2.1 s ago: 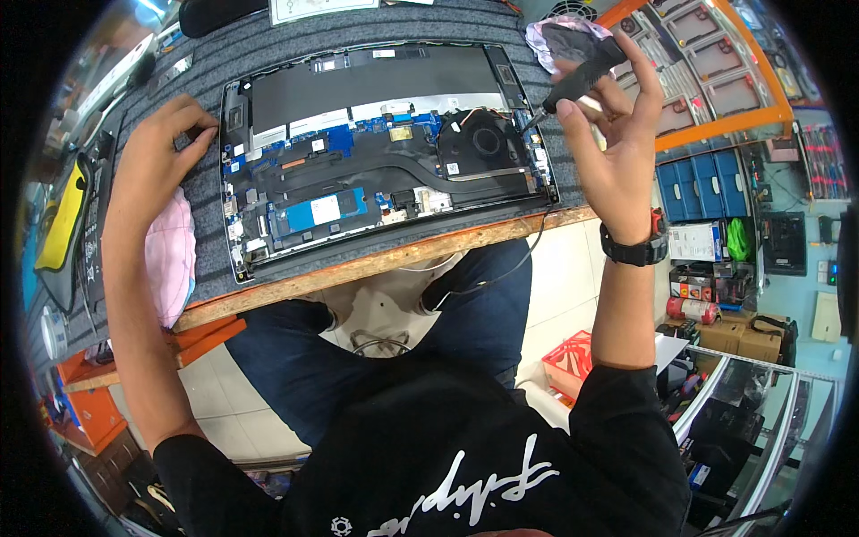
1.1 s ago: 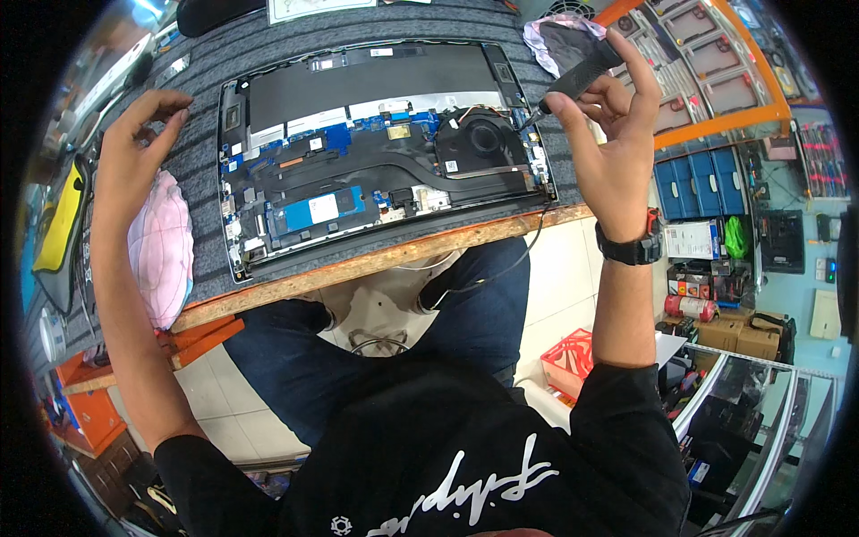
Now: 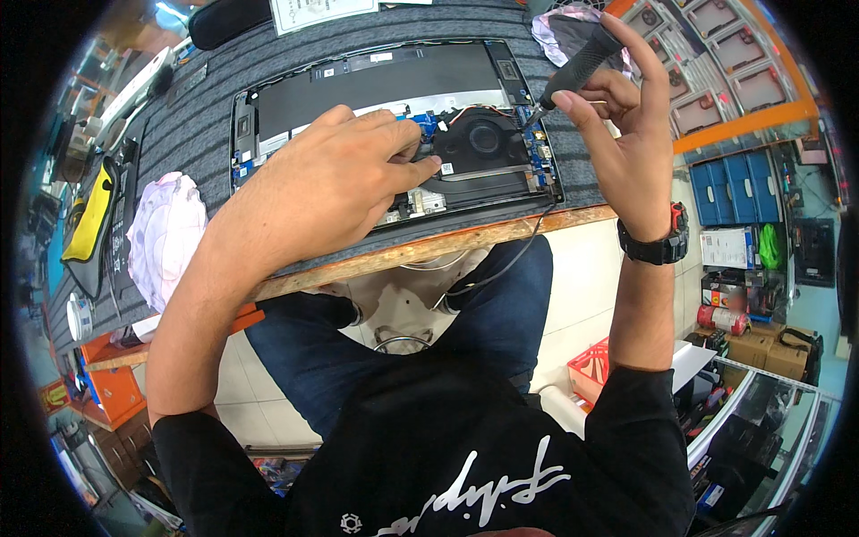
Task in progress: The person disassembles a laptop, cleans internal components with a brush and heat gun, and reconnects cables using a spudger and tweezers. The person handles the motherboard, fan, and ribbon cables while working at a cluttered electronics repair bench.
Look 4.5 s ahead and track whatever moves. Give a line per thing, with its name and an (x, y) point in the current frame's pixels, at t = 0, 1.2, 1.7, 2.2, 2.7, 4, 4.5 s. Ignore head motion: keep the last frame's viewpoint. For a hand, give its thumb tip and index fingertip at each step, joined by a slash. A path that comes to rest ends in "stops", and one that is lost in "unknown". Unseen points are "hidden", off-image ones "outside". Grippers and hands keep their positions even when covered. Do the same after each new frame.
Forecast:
dark-handled screwdriver: (574, 72) (671, 98) (687, 111) (665, 98) (511, 100) hidden (447, 168)
left hand: (382, 187)/(432, 161) (440, 124)/(435, 64) (438, 112)/(432, 48) (501, 165)/(473, 75) (430, 223)/(421, 154) (425, 212)/(401, 139) (408, 197)/(407, 131)
right hand: (561, 100)/(606, 26) (704, 136)/(764, 96) (721, 163)/(779, 128) (688, 127)/(748, 89) (515, 126)/(598, 22) unknown

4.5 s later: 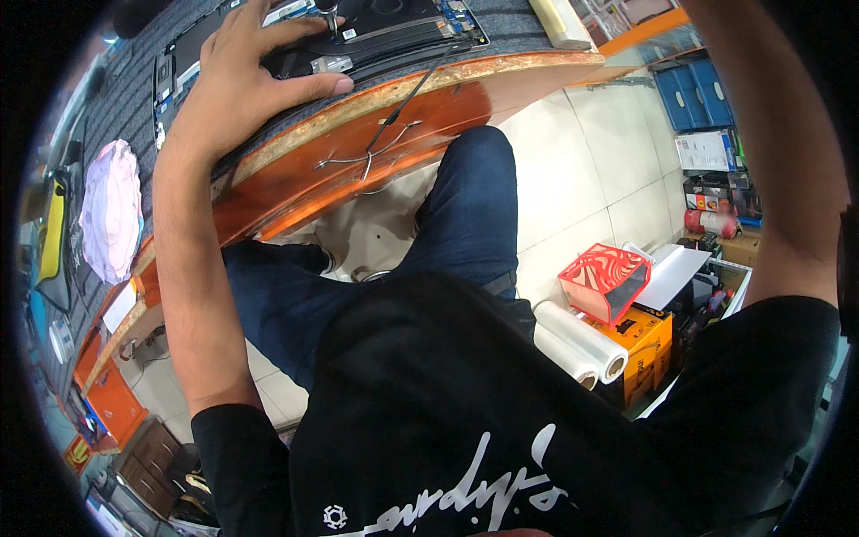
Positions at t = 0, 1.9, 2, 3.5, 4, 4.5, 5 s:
dark-handled screwdriver: (329, 11) outside outside (88, 147) stops
left hand: (321, 84)/(311, 25) (308, 39)/(332, 25) (308, 39)/(333, 26) (125, 254)/(107, 236) (55, 345)/(52, 348) (71, 271)/(59, 256) (59, 169)/(56, 161)

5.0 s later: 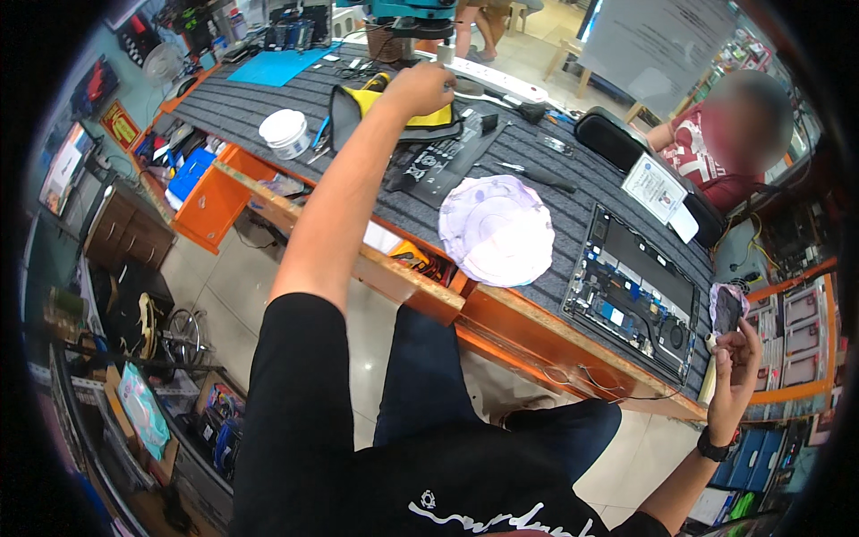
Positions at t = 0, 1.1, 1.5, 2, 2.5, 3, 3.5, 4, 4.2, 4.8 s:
white oval brush: hidden (605, 297) (597, 336) (604, 334) (605, 327) (610, 335) (603, 334) (598, 333) (636, 359) (619, 346)
left hand: (450, 94)/(449, 81) (587, 295)/(583, 274) (603, 190)/(595, 185) (601, 206)/(597, 195) (600, 209)/(595, 198) (597, 213)/(594, 201) (601, 223)/(596, 211) (599, 223)/(597, 211) (596, 224)/(597, 212) (588, 221)/(589, 210)
right hand: (722, 352)/(739, 320) (630, 333)/(632, 313) (619, 347)/(620, 335) (625, 346)/(623, 336) (627, 341)/(628, 325) (629, 345)/(627, 332) (624, 355)/(627, 340) (620, 355)/(623, 339) (652, 376)/(654, 363) (640, 367)/(644, 356)

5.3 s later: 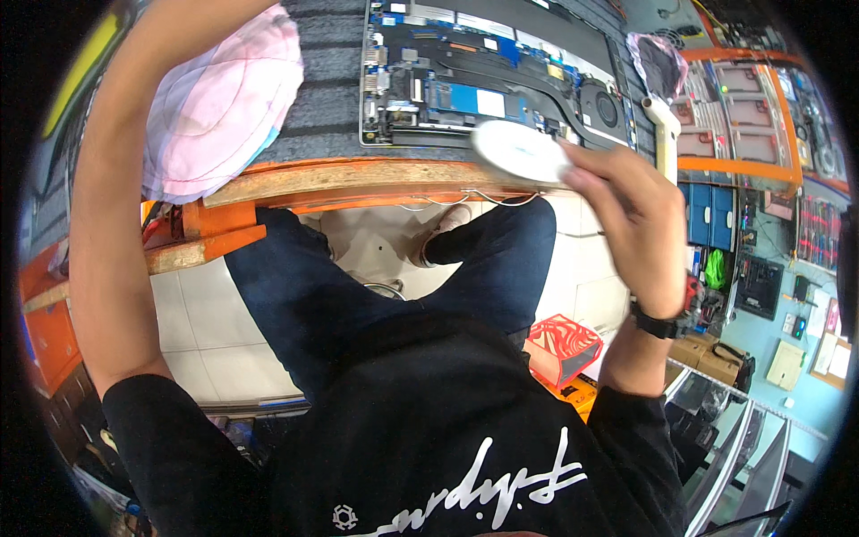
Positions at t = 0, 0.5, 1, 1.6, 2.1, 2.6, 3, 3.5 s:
white oval brush: (525, 153) (547, 161) (558, 162) (551, 137) (498, 131) (490, 122) (482, 122) (600, 155)
right hand: (572, 180)/(572, 158) (589, 183)/(587, 162) (602, 182)/(597, 166) (595, 154)/(592, 131) (559, 146)/(555, 130) (552, 125)/(547, 107) (549, 123)/(539, 101) (635, 163)/(637, 148)

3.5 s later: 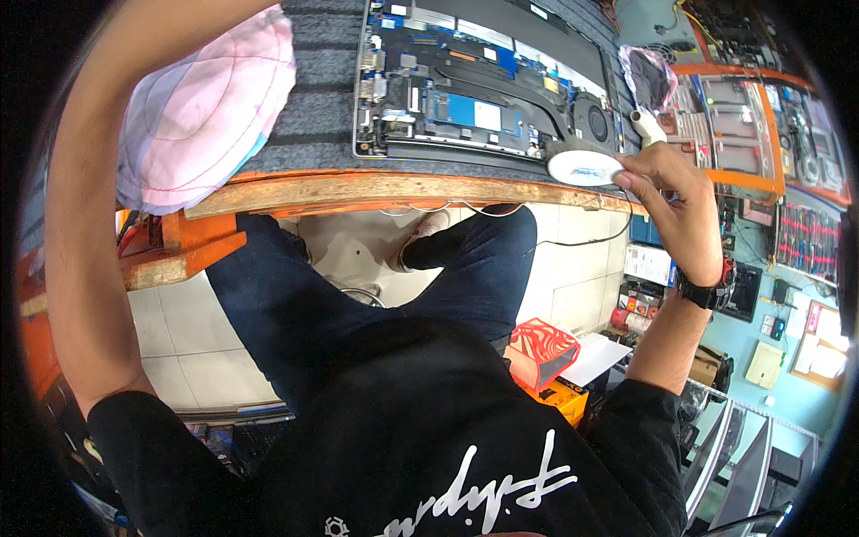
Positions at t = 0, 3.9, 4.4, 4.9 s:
white oval brush: (588, 168) (617, 203) (620, 200) (616, 195)
right hand: (623, 177)/(625, 163) (615, 231)/(626, 216) (614, 230)/(625, 217) (608, 227)/(621, 214)

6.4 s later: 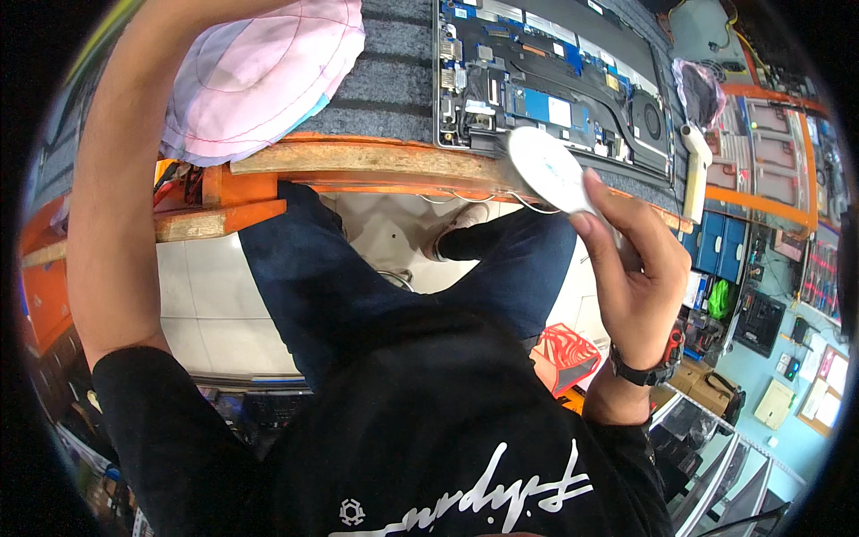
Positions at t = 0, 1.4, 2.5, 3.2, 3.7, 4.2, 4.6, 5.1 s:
white oval brush: (550, 172) (506, 312) (497, 314) (445, 311) (487, 317) (498, 307) (496, 297) (453, 303)
cream handheld air blower (heat gun): (697, 158) (712, 184) (673, 172) (571, 118) (663, 169) (694, 181) (724, 163) (649, 29)
left hand: outside (524, 322)/(517, 270) (517, 325)/(515, 276) (472, 326)/(470, 271) (510, 329)/(503, 277) (518, 317)/(512, 268) (519, 306)/(508, 260) (478, 318)/(466, 265)
right hand: (564, 217)/(577, 179) (695, 206)/(730, 200) (666, 208)/(714, 198) (625, 168)/(646, 149) (671, 209)/(701, 191) (694, 214)/(725, 198) (709, 186)/(734, 178) (650, 43)/(657, 49)

